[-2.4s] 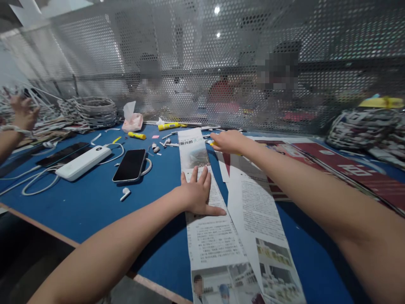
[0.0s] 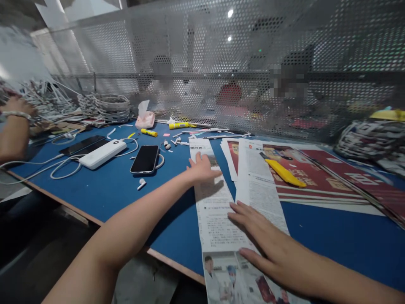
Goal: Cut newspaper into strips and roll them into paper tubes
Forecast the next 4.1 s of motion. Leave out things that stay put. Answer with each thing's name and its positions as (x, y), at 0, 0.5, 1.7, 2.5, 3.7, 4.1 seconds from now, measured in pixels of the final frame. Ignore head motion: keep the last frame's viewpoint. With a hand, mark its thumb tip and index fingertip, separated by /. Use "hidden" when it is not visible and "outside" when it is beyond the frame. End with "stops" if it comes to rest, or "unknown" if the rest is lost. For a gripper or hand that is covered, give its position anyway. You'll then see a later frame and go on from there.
newspaper strip with lab photo: (216, 220) (211, 215) (224, 212) (212, 218) (219, 227) (216, 227)
newspaper strip with text columns: (261, 204) (261, 204) outside (239, 223) (239, 218) (236, 222)
left hand: (223, 175)/(205, 158) (200, 145)/(199, 147) (205, 162)/(197, 146) (218, 167)/(220, 167) (213, 168)/(211, 163) (205, 157)/(208, 151)
right hand: (241, 249)/(227, 216) (218, 244)/(207, 216) outside outside unknown

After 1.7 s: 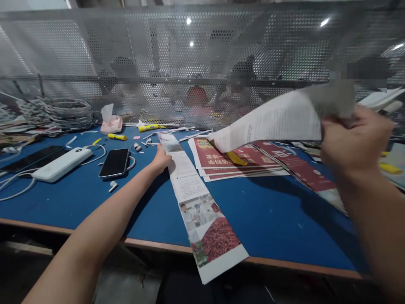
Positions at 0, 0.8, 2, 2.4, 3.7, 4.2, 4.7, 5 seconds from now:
newspaper strip with lab photo: (191, 193) (180, 197) (187, 204) (183, 203) (182, 197) (223, 186) (258, 177) (254, 173)
newspaper strip with text columns: (285, 118) (201, 196) (205, 197) (198, 197) (191, 191) (226, 177) (261, 164) (261, 168)
left hand: (173, 155)/(165, 143) (183, 157)/(185, 157) (180, 159)/(178, 156) (172, 150)/(174, 145) (160, 141)/(162, 143) (161, 140)/(152, 132) (177, 169)/(182, 156) (167, 137)/(167, 135)
right hand: (321, 121)/(313, 121) (232, 261)/(210, 253) unknown

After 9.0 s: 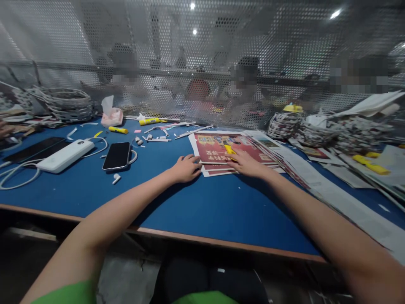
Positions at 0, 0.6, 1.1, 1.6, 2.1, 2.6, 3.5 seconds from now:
yellow utility knife: (230, 151) (250, 158) (272, 161) stops
red printed newspaper sheet: (230, 151) (218, 155) (207, 162) (210, 163) (209, 162) (206, 167) (250, 119)
left hand: (201, 172)/(202, 169) (185, 175)/(185, 169) (156, 188)/(157, 193) (169, 153)/(167, 148) (168, 142)/(166, 141) unknown
right hand: (229, 164)/(225, 159) (252, 164)/(245, 163) (243, 183)/(234, 173) (235, 190)/(224, 183) (257, 162)/(258, 157) (261, 160)/(260, 157) (280, 160)/(276, 159)

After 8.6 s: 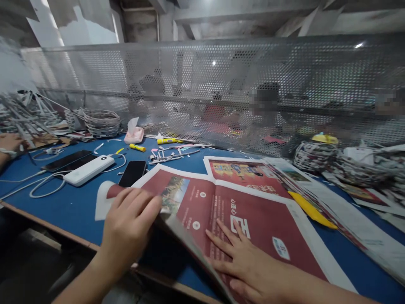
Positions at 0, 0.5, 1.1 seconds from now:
red printed newspaper sheet: (212, 232) (223, 225) (217, 196)
left hand: (151, 204)/(162, 206) (187, 181)/(189, 184) (180, 175)/(178, 171)
right hand: (233, 284)/(205, 258) (328, 260)/(287, 244) (270, 210)/(270, 208)

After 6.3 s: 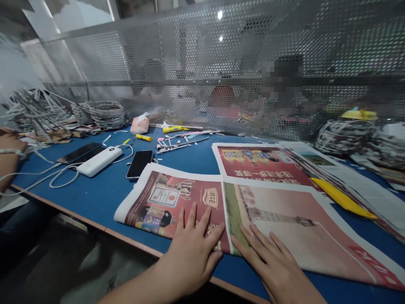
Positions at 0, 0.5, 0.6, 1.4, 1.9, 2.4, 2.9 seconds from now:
left hand: (224, 252)/(226, 224) (218, 257)/(233, 231) (219, 258)/(233, 232) (226, 267)/(239, 244) (229, 273)/(244, 253) (229, 255)/(234, 235) (208, 237)/(218, 220)
right hand: (266, 266)/(230, 239) (249, 262)/(230, 231) (243, 230)/(228, 211) (233, 199)/(223, 189) (222, 207)/(218, 189) (236, 245)/(222, 219) (256, 252)/(242, 220)

